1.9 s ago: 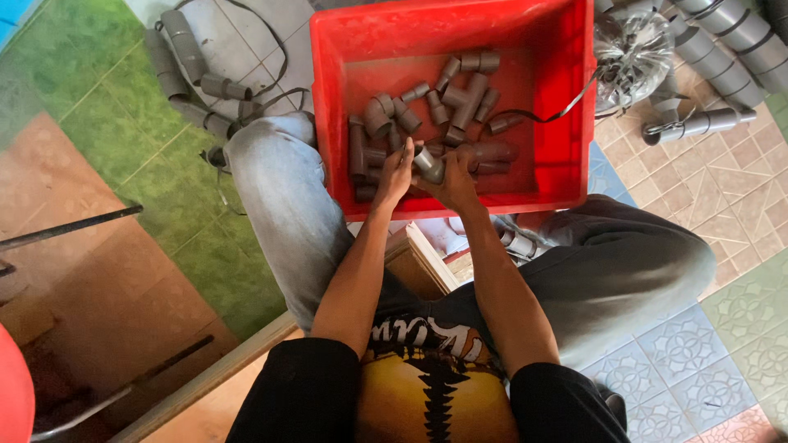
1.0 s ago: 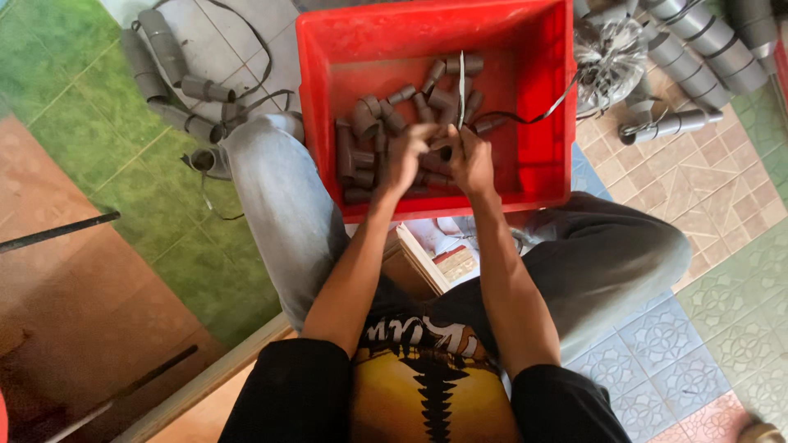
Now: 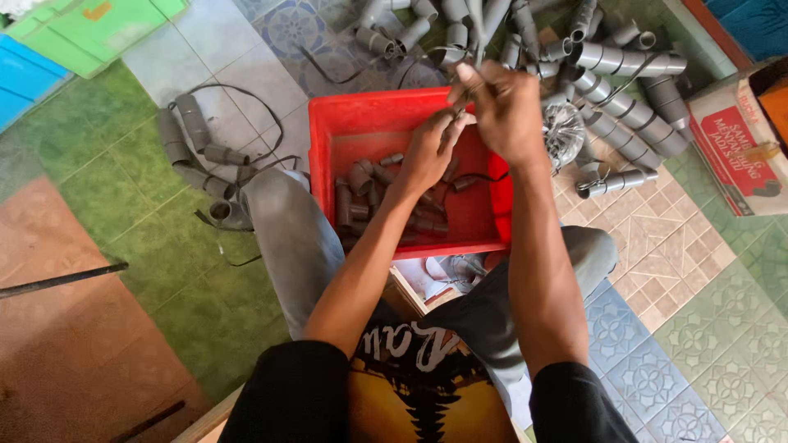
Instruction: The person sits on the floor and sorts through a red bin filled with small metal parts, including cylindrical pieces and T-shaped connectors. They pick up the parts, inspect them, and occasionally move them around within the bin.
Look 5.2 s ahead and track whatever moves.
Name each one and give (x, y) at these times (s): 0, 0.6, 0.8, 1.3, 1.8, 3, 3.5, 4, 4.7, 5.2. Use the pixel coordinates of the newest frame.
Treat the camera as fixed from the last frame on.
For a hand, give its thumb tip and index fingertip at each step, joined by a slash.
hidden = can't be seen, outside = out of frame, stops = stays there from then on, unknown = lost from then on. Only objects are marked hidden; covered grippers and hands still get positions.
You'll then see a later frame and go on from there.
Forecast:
long string of grey pipe fittings: (458, 129) (456, 127) (461, 120) (459, 122) (479, 91) (471, 127) (533, 148) (496, 194) (442, 152) (438, 134)
left hand: (462, 127)/(470, 127) (466, 93)/(475, 107) (474, 66)/(488, 79) (484, 85)/(490, 58) (477, 85)/(488, 73) (539, 60)/(545, 11) (590, 87)/(601, 77) (550, 113)/(555, 107) (454, 48)/(459, 63) (434, 26)/(465, 56)
right hand: (456, 77)/(453, 107) (450, 136)/(445, 118) (452, 120)/(442, 112) (466, 75)/(455, 86) outside/(483, 40) outside/(583, 30) (707, 43)/(694, 41) (559, 48)/(580, 60) (442, 154)/(442, 162) (406, 175)/(421, 164)

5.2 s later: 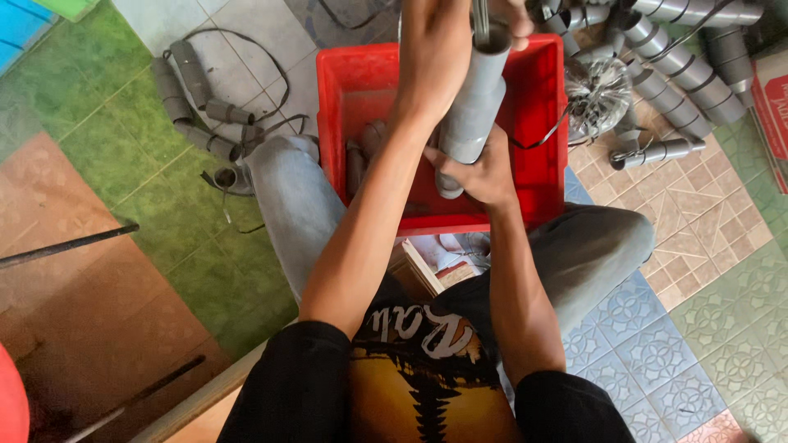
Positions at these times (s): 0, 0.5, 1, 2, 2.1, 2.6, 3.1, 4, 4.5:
long string of grey pipe fittings: (472, 117) (465, 83) (462, 108) (462, 87) (457, 87) (417, 119) (433, 139) (466, 156) (472, 149)
left hand: outside/(518, 22) (365, 28)/(394, 38) (365, 80)/(370, 79) (323, 97)/(330, 102) (318, 108)/(333, 110) (371, 132)/(398, 143) (430, 123)/(431, 124) (419, 125)/(421, 109) (411, 131)/(408, 131)
right hand: (429, 158)/(446, 146) (456, 122)/(485, 65) (477, 167)/(495, 164) (456, 140)/(490, 103) (471, 150)/(492, 109) (432, 140)/(445, 117) (424, 160)/(423, 132) (420, 142)/(411, 122) (417, 165)/(413, 132)

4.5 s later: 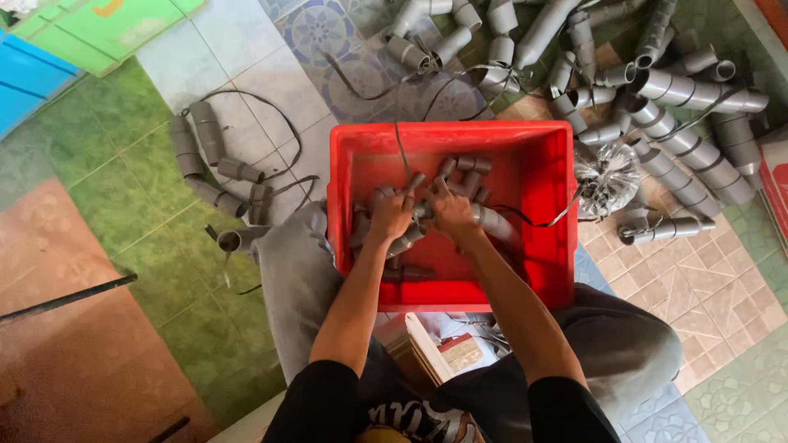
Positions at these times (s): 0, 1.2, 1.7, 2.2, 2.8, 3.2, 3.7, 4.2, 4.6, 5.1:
long string of grey pipe fittings: (478, 214) (458, 200) (443, 187) stops
short grey pipe coupling: hidden hidden hidden hidden (391, 260) (391, 260) (391, 252) (402, 237) (391, 255) (385, 252)
thin strap with small grey fittings: hidden hidden hidden hidden (422, 273) (424, 278) (424, 262) (418, 256) (425, 277) (427, 292)
left hand: (418, 202)/(415, 201) (404, 194)/(408, 191) (450, 264)/(438, 249) (428, 214)/(427, 231) (382, 316)/(390, 318) (422, 284)/(427, 259) (423, 266)/(412, 252) (420, 234)/(411, 239) (401, 234)/(392, 243) (379, 234)/(366, 246)
right hand: (422, 231)/(420, 199) (403, 186)/(415, 163) (437, 222)/(430, 230) (403, 266)/(412, 248) (436, 247)/(434, 253) (401, 270)/(410, 269) (427, 243)/(423, 257) (407, 245)/(409, 236) (413, 279)/(410, 271) (414, 298)/(413, 289)

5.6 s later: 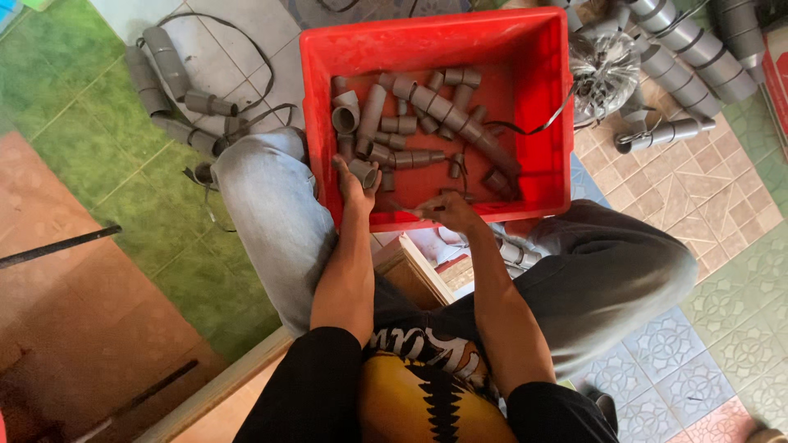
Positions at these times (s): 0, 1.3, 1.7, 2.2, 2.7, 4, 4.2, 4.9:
short grey pipe coupling: (364, 174) (404, 193) (405, 196) hidden hidden hidden hidden hidden
short grey pipe coupling: hidden hidden hidden hidden (386, 175) (419, 173) (391, 174) (362, 171)
thin strap with small grey fittings: (421, 212) (414, 201) (410, 203) (416, 190) (448, 191) (435, 188) (419, 197) (432, 197)
left hand: (329, 148)/(357, 155) (383, 150)/(403, 164) (387, 152)/(403, 170) (361, 143)/(384, 153) (446, 202)/(448, 199) (448, 166)/(416, 170) (405, 161)/(389, 177) (332, 151)/(359, 162)
right hand: (411, 219)/(409, 212) (394, 215)/(407, 191) (387, 212)/(400, 202) (400, 192)/(404, 189) (469, 183)/(460, 193) (421, 187)/(419, 185) (404, 197)/(402, 188) (424, 201)/(425, 197)

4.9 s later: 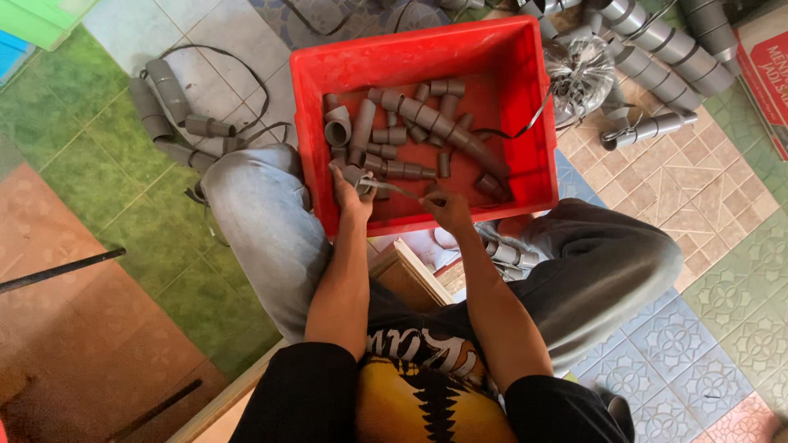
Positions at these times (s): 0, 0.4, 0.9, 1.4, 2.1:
short grey pipe coupling: (357, 180) (384, 182) (372, 178) (365, 179) (397, 196)
left hand: (326, 160)/(353, 170) (378, 163)/(371, 176) (354, 158)/(357, 173) (344, 159)/(346, 176) (378, 166)/(385, 175)
right hand: (417, 204)/(418, 200) (403, 213)/(414, 194) (412, 167)/(400, 198) (402, 206)/(400, 206) (380, 220)/(391, 194)

